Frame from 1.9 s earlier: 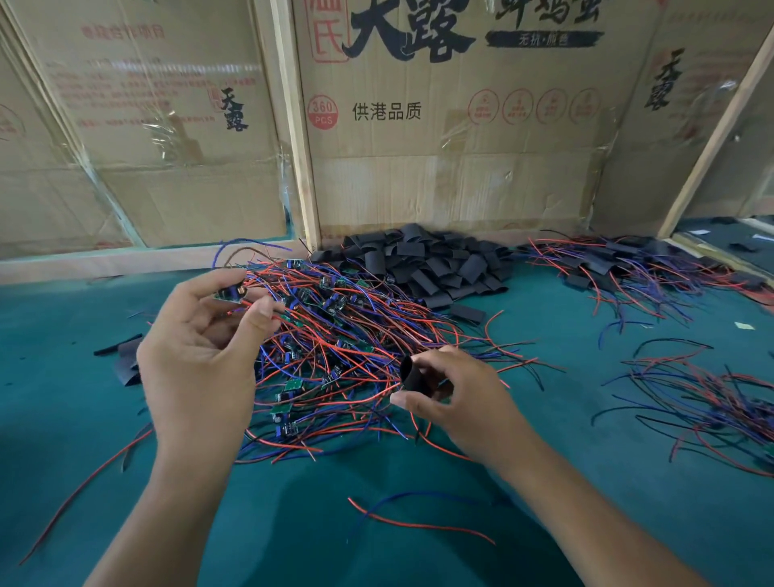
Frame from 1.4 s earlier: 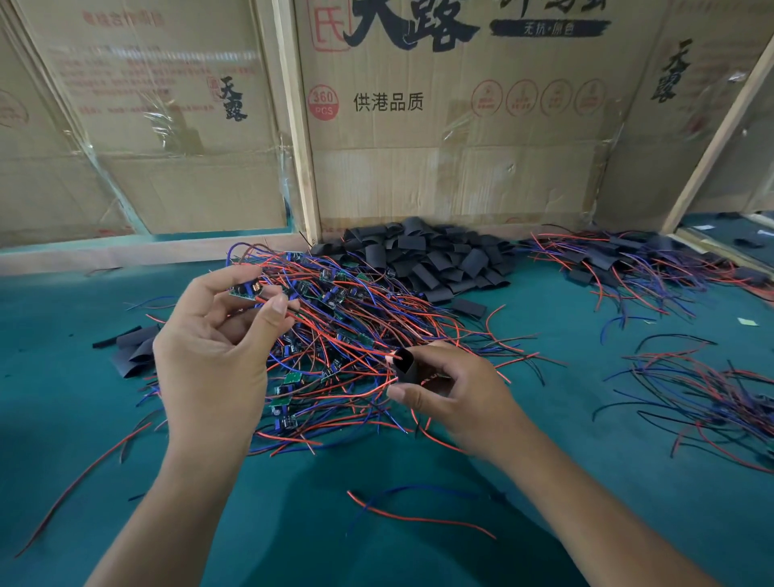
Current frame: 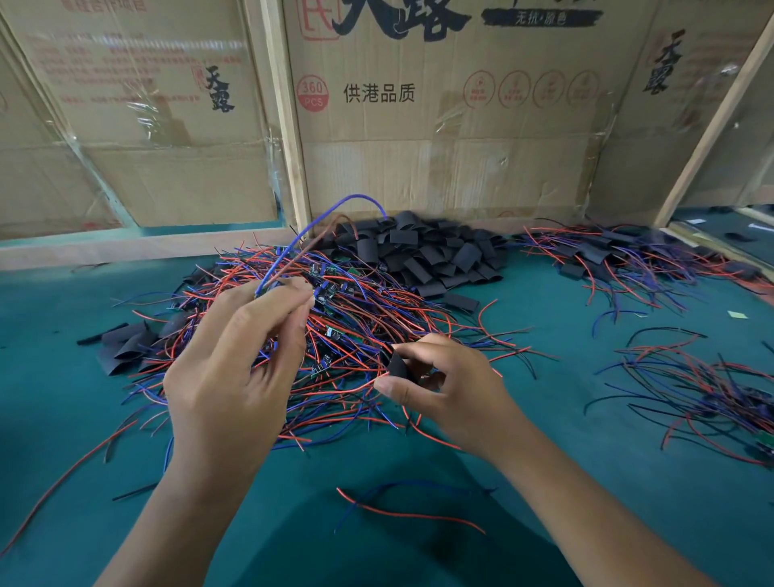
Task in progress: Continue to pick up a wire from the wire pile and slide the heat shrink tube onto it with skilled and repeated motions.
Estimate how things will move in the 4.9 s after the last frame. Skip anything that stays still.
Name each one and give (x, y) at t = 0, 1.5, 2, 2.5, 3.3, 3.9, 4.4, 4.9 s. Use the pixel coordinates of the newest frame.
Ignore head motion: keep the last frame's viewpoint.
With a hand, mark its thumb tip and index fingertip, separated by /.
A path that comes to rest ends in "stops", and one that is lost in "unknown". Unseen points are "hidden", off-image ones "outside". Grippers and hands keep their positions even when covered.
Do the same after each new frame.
black heat shrink tube: (400, 368) (384, 378) (400, 365) (405, 361) (427, 359) (418, 360) (426, 353) (426, 350)
small circuit board with wires: (278, 288) hidden hidden (286, 304) (360, 333) (400, 348) (401, 339) (402, 341)
right hand: (373, 380)/(393, 380) (357, 392)/(385, 399) (370, 371)/(392, 382) (375, 371)/(399, 365) (422, 367)/(426, 342) (394, 374)/(392, 351) (397, 368)/(406, 349) (404, 365)/(406, 329)

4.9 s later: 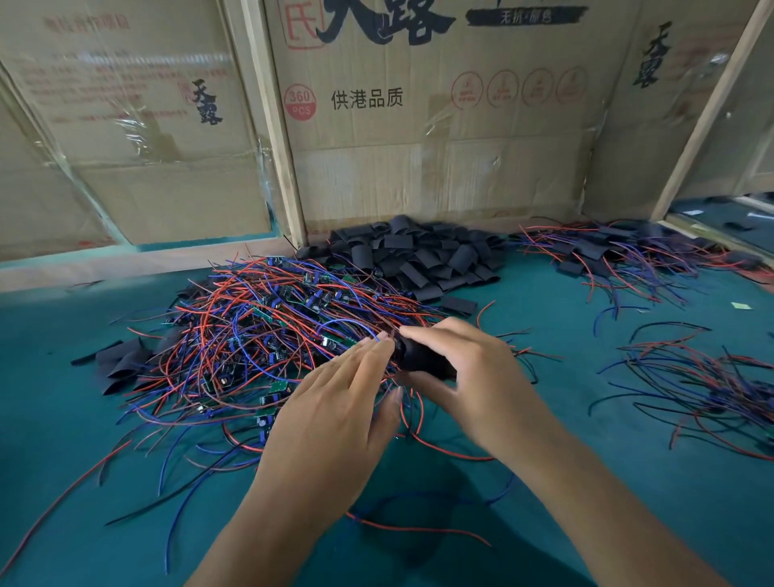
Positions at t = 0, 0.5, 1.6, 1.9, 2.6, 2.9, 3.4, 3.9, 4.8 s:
black heat shrink tube: (422, 357) (411, 376) (405, 382) (409, 379) (394, 393) (385, 394) (493, 273) (511, 268) (547, 258)
small circuit board with wires: (397, 349) (386, 372) (379, 381) (379, 378) (367, 393) (361, 394) (475, 274) hidden hidden
left hand: (398, 392)/(389, 347) (347, 361)/(370, 332) (375, 375)/(360, 403) (373, 380)/(363, 395) (380, 390)/(356, 405) (380, 389)/(353, 403) (348, 390)/(338, 354) (365, 395)/(358, 359) (332, 376)/(325, 358)
right hand: (400, 373)/(401, 336) (389, 395)/(379, 349) (385, 406)/(379, 359) (390, 400)/(381, 351) (370, 414)/(384, 371) (384, 412)/(380, 382) (496, 287)/(490, 265) (540, 227)/(544, 209) (485, 314)/(473, 288)

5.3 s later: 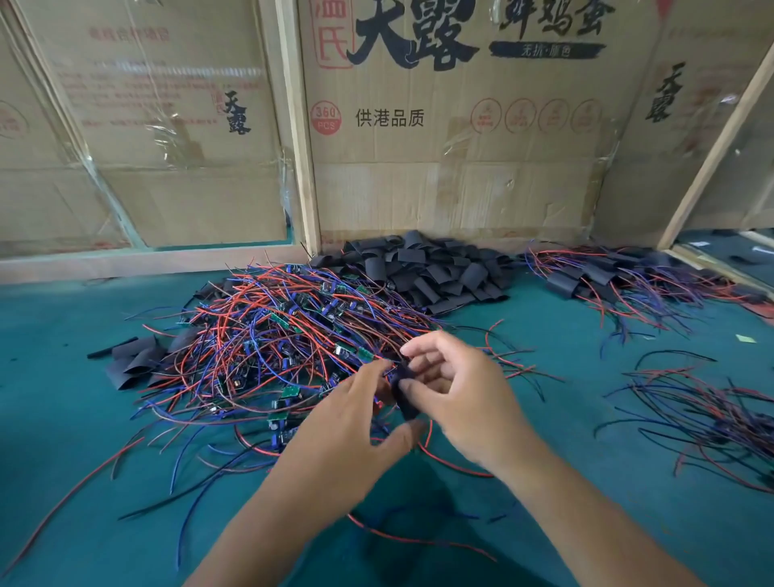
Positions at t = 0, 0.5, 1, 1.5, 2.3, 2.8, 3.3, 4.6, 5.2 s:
black heat shrink tube: (403, 390) (397, 386) (419, 365) (436, 353) (455, 337) (448, 376) (432, 361) (408, 383) (461, 334)
small circuit board with wires: hidden hidden (290, 435) (304, 396) (275, 333) (327, 341) (359, 384) (387, 492) (366, 410)
left hand: (427, 425)/(402, 361) (420, 425)/(410, 352) (297, 422)/(286, 413) (309, 398)/(295, 403) (274, 320)/(277, 333) (345, 358)/(317, 340) (380, 401)/(360, 376) (413, 415)/(408, 411) (386, 375)/(395, 403)
right hand: (404, 385)/(402, 359) (387, 382)/(386, 370) (414, 358)/(408, 358) (431, 344)/(425, 348) (446, 350)/(450, 326) (437, 377)/(406, 353) (432, 346)/(393, 335) (405, 371)/(377, 359) (470, 328)/(437, 315)

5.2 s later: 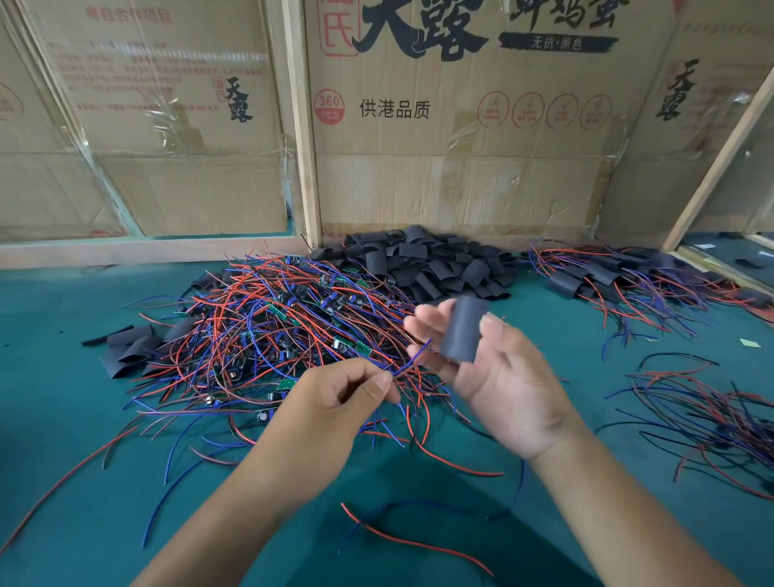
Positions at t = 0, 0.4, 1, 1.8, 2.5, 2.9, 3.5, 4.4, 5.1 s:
black heat shrink tube: (463, 329) (444, 354) (435, 358) (400, 426) (400, 412) (401, 404) (403, 398) (392, 404) (586, 236)
small circuit board with wires: (363, 405) (361, 409) (371, 419) (327, 473) (365, 413) (370, 405) (377, 397) (367, 404) (573, 235)
left hand: (385, 370)/(393, 398) (382, 375)/(383, 409) (392, 394)/(390, 430) (326, 496)/(304, 454) (372, 423)/(359, 417) (379, 414)/(368, 410) (372, 401)/(367, 397) (378, 404)/(370, 394) (336, 356)/(350, 364)
right hand: (473, 324)/(438, 310) (437, 374)/(424, 337) (437, 378)/(414, 340) (390, 442)/(377, 410) (390, 428)/(381, 394) (394, 420)/(380, 384) (396, 415)/(382, 371) (386, 425)/(378, 380) (576, 242)/(581, 230)

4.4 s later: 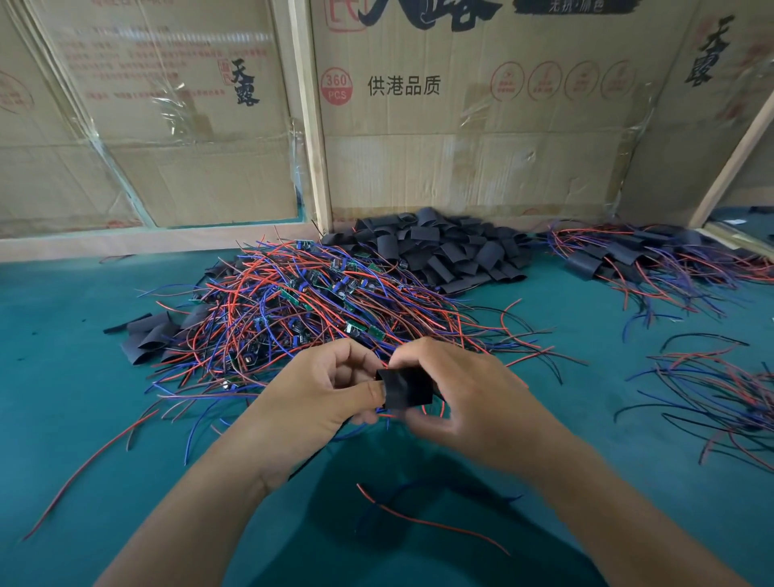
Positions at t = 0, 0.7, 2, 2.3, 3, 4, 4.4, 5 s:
black heat shrink tube: (406, 387) (607, 212) hidden hidden hidden hidden hidden hidden
small circuit board with wires: (381, 387) (593, 212) hidden hidden hidden hidden hidden hidden
black heat shrink tube: hidden hidden (463, 262) (393, 358) (410, 367) (434, 344) (432, 350) (456, 334)
small circuit board with wires: hidden hidden hidden hidden hidden (302, 377) (313, 370) (333, 356)
left hand: (392, 388)/(384, 377) (349, 339)/(363, 347) (368, 358)/(363, 354) (412, 398)/(393, 322) (396, 411)/(393, 345) (322, 376)/(309, 341) (359, 370)/(361, 347) (347, 356)/(348, 338)
right hand: (400, 408)/(392, 363) (596, 220)/(602, 207) (471, 261)/(470, 274) (397, 352)/(399, 367) (405, 364)/(401, 356) (421, 354)/(429, 331) (419, 359)/(427, 330) (440, 341)/(450, 318)

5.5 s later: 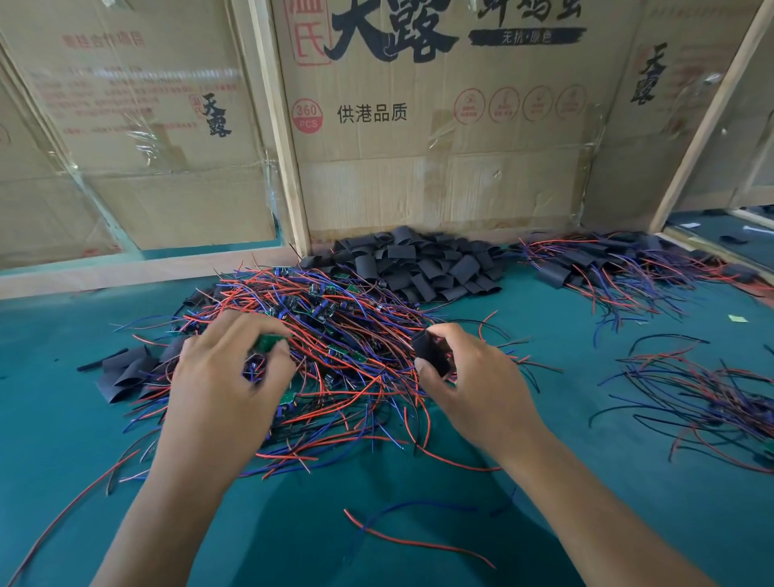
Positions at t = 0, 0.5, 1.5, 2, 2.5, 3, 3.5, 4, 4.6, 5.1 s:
black heat shrink tube: (431, 352) (429, 353) (418, 358) (413, 357) (407, 357) (422, 342) (427, 339) (388, 372) (384, 375) (378, 380)
small circuit board with wires: (269, 344) (263, 324) (257, 328) (256, 330) (257, 330) (265, 331) (269, 334) (334, 359) (345, 356) (342, 356)
left hand: (279, 346)/(293, 341) (253, 315)/(274, 318) (246, 314)/(257, 322) (246, 312)/(258, 323) (247, 313)/(261, 325) (259, 323)/(270, 329) (262, 322)/(271, 332) (350, 368)/(337, 347) (371, 359)/(350, 350) (361, 360)/(338, 354)
right hand: (417, 359)/(424, 336) (413, 362)/(420, 338) (409, 373)/(411, 340) (402, 374)/(407, 344) (396, 372)/(401, 335) (410, 356)/(420, 325) (418, 349)/(425, 314) (383, 388)/(380, 345) (376, 389)/(371, 347) (373, 394)/(362, 360)

